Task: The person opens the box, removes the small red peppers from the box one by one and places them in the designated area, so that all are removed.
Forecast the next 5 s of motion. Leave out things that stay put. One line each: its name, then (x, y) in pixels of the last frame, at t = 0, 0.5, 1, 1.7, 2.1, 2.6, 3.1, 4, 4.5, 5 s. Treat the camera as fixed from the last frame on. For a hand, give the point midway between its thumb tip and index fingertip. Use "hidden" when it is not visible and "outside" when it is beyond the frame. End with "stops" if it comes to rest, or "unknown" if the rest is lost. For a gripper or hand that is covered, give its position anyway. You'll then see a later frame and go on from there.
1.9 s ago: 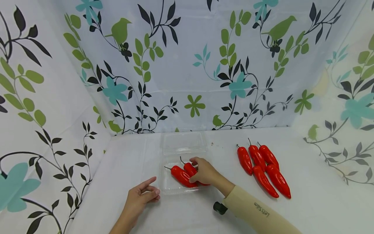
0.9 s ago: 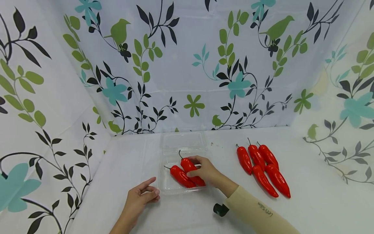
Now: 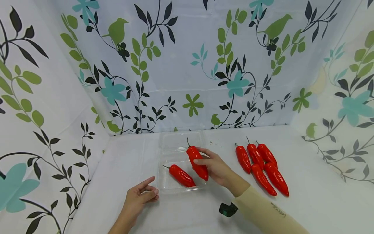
red pepper: (198, 162) (204, 160) (212, 162) (234, 160) (256, 157) (278, 161) (281, 166) (286, 175) stops
right hand: (192, 154) (200, 151) (208, 155) (233, 152) (255, 148) (275, 154) unknown

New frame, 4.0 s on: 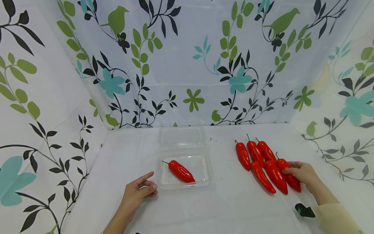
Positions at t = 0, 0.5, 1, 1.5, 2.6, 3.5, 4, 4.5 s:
right hand: (282, 167) (282, 160) (264, 149) (220, 147) (184, 146) (172, 167) stops

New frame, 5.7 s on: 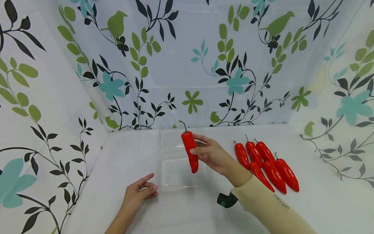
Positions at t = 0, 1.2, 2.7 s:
red pepper: (191, 151) (229, 168) (244, 183)
right hand: (189, 141) (226, 157) (240, 174)

